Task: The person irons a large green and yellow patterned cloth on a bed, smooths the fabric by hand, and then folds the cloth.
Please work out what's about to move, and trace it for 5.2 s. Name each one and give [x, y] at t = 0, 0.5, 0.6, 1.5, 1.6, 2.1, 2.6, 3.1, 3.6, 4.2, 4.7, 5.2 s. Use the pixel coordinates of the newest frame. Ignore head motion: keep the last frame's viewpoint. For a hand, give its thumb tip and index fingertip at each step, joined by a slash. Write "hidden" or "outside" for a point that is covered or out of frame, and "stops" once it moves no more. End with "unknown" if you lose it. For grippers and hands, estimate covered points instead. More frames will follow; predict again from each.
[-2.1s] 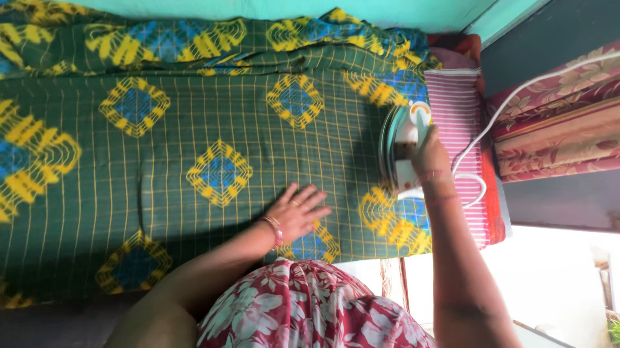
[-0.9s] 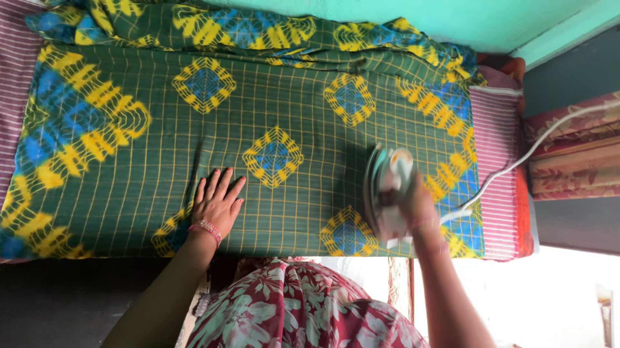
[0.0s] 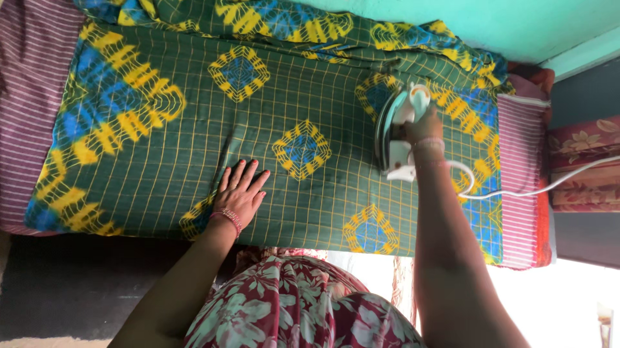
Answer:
white and teal electric iron: [403, 131] [380, 209] [384, 192] [366, 210] [365, 207] [371, 103] [345, 195] [338, 117] [326, 161] [317, 114] [311, 165] [304, 150]
left hand: [262, 193]/[267, 172] [182, 194]/[177, 172] [182, 192]/[177, 171] [182, 193]/[177, 173] [181, 194]/[177, 174] [183, 188]/[177, 167] stops
right hand: [406, 124]/[426, 109] [387, 206]/[402, 190] [391, 187]/[404, 175] [372, 207]/[384, 193] [372, 204]/[385, 189] [374, 95]/[388, 78] [344, 192]/[362, 166] [339, 107]/[354, 95] [328, 159]/[340, 139] [318, 111]/[332, 93] [313, 165]/[327, 146] [310, 142]/[317, 124]

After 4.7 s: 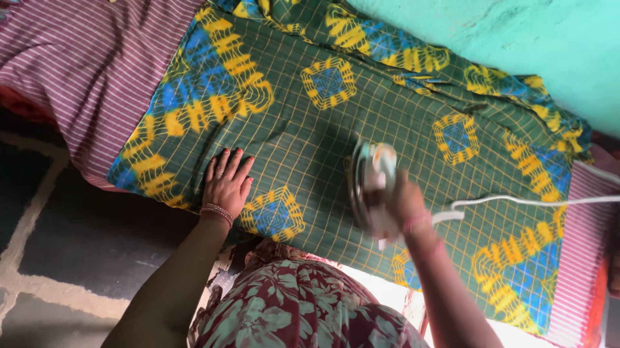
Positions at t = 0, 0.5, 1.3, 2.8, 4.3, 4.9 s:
white and teal electric iron: [374, 189] [372, 173] [354, 196] [346, 196] [337, 143] [322, 175]
left hand: [250, 177]/[251, 158] [251, 178]/[252, 158] [265, 175]/[258, 148] [302, 88]/[305, 63] [247, 163]/[245, 139] [235, 155]/[234, 131]
right hand: [377, 190]/[396, 175] [381, 167]/[392, 152] [357, 191]/[375, 172] [351, 201]/[368, 185] [343, 133]/[352, 118] [326, 171]/[336, 151]

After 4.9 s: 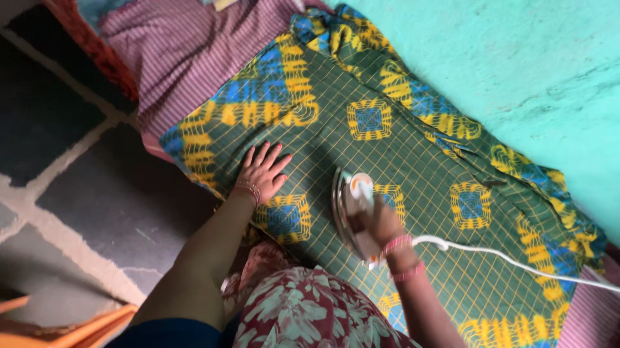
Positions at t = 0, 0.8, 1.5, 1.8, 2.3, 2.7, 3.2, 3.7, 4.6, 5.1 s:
white and teal electric iron: [356, 215] [360, 168] [336, 204] [371, 147] [349, 166] [350, 130] [322, 64] [314, 52] [293, 81] [314, 78]
left hand: [284, 176]/[290, 155] [290, 173]/[294, 151] [239, 139]/[242, 118] [240, 138]/[242, 116] [251, 106]/[251, 84] [277, 61]/[274, 43] [280, 47]/[274, 44] [261, 88]/[259, 73] [271, 112]/[269, 85] [261, 95]/[254, 68]
right hand: [362, 212]/[375, 196] [367, 159]/[378, 146] [347, 209]/[350, 192] [385, 134]/[396, 128] [357, 158]/[373, 143] [360, 123]/[369, 110] [331, 51]/[336, 34] [317, 44]/[321, 19] [301, 70]/[305, 51] [317, 66]/[330, 50]

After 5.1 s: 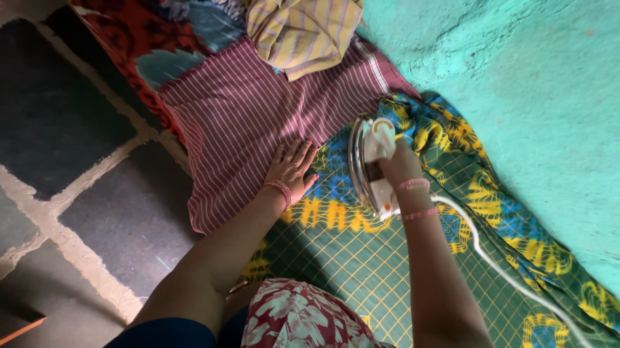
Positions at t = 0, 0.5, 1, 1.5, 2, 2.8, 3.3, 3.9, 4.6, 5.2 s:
white and teal electric iron: [373, 166] [375, 220] [390, 190] [350, 253] [350, 172] [344, 199] [367, 175] [373, 161] [322, 229] [332, 211]
left hand: [317, 176]/[315, 147] [318, 179]/[317, 150] [327, 232]/[332, 205] [277, 233]/[279, 206] [281, 233]/[282, 207] [280, 235]/[278, 206] [280, 235]/[277, 207] [279, 240]/[276, 211] [283, 236]/[278, 206] [258, 246]/[257, 217]
right hand: [380, 157]/[395, 143] [392, 217]/[404, 198] [395, 182]/[408, 170] [355, 248]/[366, 232] [353, 160]/[363, 150] [357, 190]/[367, 172] [367, 168]/[380, 149] [384, 148]/[394, 138] [332, 225]/[338, 203] [336, 203]/[344, 183]

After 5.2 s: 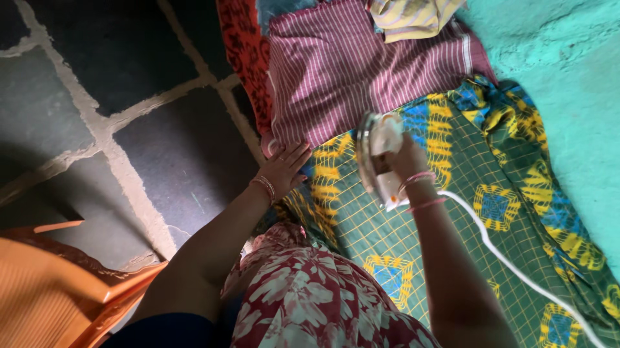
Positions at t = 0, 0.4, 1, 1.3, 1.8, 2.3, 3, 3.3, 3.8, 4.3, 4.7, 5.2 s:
white and teal electric iron: [382, 159] [334, 204] [395, 287] [378, 233] [411, 240] [460, 243] [433, 234] [470, 189] [434, 230] [446, 211] [470, 177] [416, 272]
left hand: [305, 176]/[309, 148] [289, 170]/[299, 143] [323, 167]/[324, 134] [347, 181]/[360, 157] [345, 166]/[357, 141] [344, 162]/[356, 137] [337, 166]/[347, 143] [336, 166]/[346, 142] [346, 152]/[358, 128] [429, 149]/[449, 129] [433, 152]/[451, 127] [437, 152]/[455, 127]
right hand: [388, 152]/[401, 134] [347, 207]/[352, 192] [410, 297]/[418, 283] [387, 242]/[405, 229] [419, 244]/[441, 236] [467, 241]/[486, 236] [441, 231]/[456, 229] [489, 170]/[498, 174] [444, 228]/[457, 230] [456, 206]/[470, 213] [490, 163]/[499, 169] [418, 279]/[435, 288]

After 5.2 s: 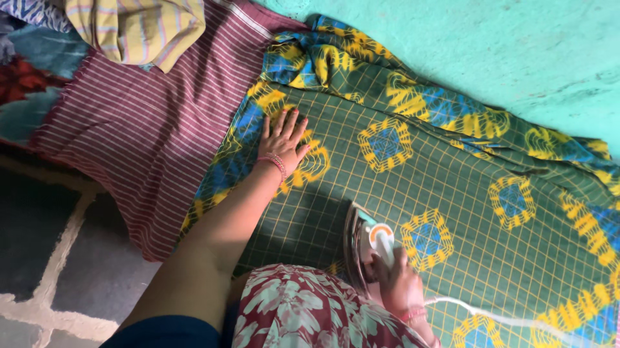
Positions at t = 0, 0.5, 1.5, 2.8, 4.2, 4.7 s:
white and teal electric iron: [371, 253] [386, 174] [428, 184] [442, 230] outside outside
left hand: [311, 145]/[309, 116] [324, 245]/[341, 227] [322, 224]/[332, 208] [322, 213]/[329, 189] [322, 221]/[315, 206] [320, 220]/[312, 204]
right hand: [375, 258]/[395, 254] [392, 153]/[410, 154] [440, 160]/[458, 162] [456, 218]/[473, 215] outside outside

